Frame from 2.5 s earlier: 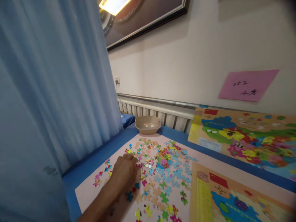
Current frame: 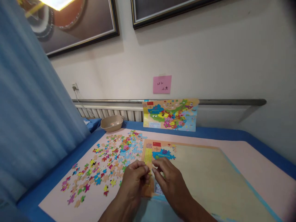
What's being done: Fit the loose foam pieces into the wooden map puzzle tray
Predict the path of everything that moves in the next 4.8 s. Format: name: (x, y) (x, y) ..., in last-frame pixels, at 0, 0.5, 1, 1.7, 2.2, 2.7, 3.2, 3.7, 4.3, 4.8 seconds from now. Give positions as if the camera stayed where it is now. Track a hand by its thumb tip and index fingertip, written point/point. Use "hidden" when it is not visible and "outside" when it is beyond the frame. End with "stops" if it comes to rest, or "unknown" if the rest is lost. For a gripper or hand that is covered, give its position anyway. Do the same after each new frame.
peach foam puzzle piece: (150, 170) (151, 166) (153, 167) (155, 167) (154, 168) stops
left hand: (150, 167)/(145, 167) (151, 167)/(147, 168) (165, 203)/(163, 208) (150, 182)/(150, 181) (150, 185)/(151, 181) (151, 184)/(152, 181) (151, 185)/(151, 183) (151, 186)/(151, 182) (151, 177)/(149, 183) (150, 178)/(149, 181)
right hand: (155, 167)/(150, 166) (155, 169)/(153, 164) (169, 174)/(165, 174) (158, 168)/(158, 169) (158, 168)/(157, 170) (158, 170)/(156, 170) (159, 176)/(153, 171) (158, 175)/(153, 171) (159, 163)/(156, 165) (156, 168)/(155, 173)

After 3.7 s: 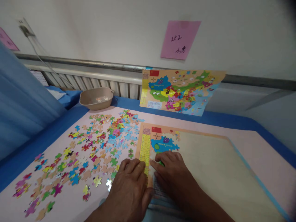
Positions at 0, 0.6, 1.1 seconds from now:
left hand: (148, 186)/(149, 181) (149, 178)/(147, 185) (148, 178)/(146, 183)
right hand: (157, 169)/(151, 165) (161, 158)/(157, 160) (155, 163)/(154, 168)

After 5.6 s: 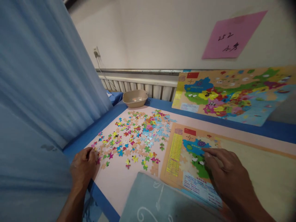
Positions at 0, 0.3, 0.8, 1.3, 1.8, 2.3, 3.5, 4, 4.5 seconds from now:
left hand: (93, 151)/(93, 149) (108, 153)/(109, 152) (150, 170)/(151, 174) (147, 170)/(148, 175) (148, 171)/(149, 174) (147, 171)/(148, 174) (152, 168)/(152, 173) (150, 164)/(148, 171) (139, 160)/(141, 166)

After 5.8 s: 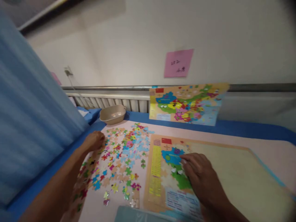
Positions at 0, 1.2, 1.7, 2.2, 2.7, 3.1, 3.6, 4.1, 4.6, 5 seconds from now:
peach foam puzzle piece: hidden hidden (162, 174) (165, 171) (169, 169) (167, 168) (172, 172) (181, 166) (173, 169) (171, 171)
right hand: (185, 161)/(181, 161) (179, 170)/(174, 166) (189, 159)/(185, 157) (189, 159)/(183, 158) (177, 169)/(174, 168) (182, 163)/(179, 164) (175, 170)/(174, 173) (184, 163)/(182, 166) (178, 168)/(177, 172) (176, 170)/(176, 174)

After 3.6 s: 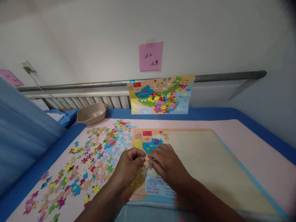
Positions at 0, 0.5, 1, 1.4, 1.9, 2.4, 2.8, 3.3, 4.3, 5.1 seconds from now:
peach foam puzzle piece: (147, 160) (155, 153) (149, 158) (148, 159) (147, 164) (147, 164) (146, 164) (147, 157) (148, 158) (146, 156)
left hand: (146, 158)/(145, 157) (131, 154)/(134, 156) (134, 164)/(138, 168) (137, 166)/(140, 171) (140, 168)/(143, 172) (141, 172)/(142, 176) (140, 171)/(140, 174) (140, 158)/(140, 162) (141, 158)/(140, 162) (140, 159)/(144, 159)
right hand: (150, 158)/(149, 160) (157, 150)/(156, 153) (152, 156)/(153, 159) (152, 157)/(152, 161) (149, 160)/(149, 164) (149, 161)/(150, 166) (150, 161)/(150, 164) (153, 159)/(150, 158) (152, 159)/(149, 159) (155, 160)/(147, 157)

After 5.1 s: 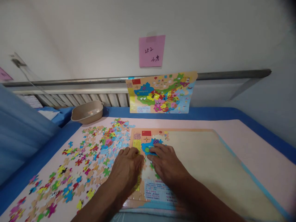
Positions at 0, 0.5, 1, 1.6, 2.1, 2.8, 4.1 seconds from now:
left hand: (138, 161)/(143, 161) (137, 162)/(144, 160) (138, 163)/(144, 161) (139, 163)/(142, 162) (139, 163)/(142, 162) (127, 151)/(134, 151) (67, 204)/(71, 213)
right hand: (154, 162)/(146, 159) (151, 164)/(142, 161) (151, 164)/(144, 161) (152, 164)/(144, 162) (152, 165)/(141, 162) (154, 160)/(146, 157) unknown

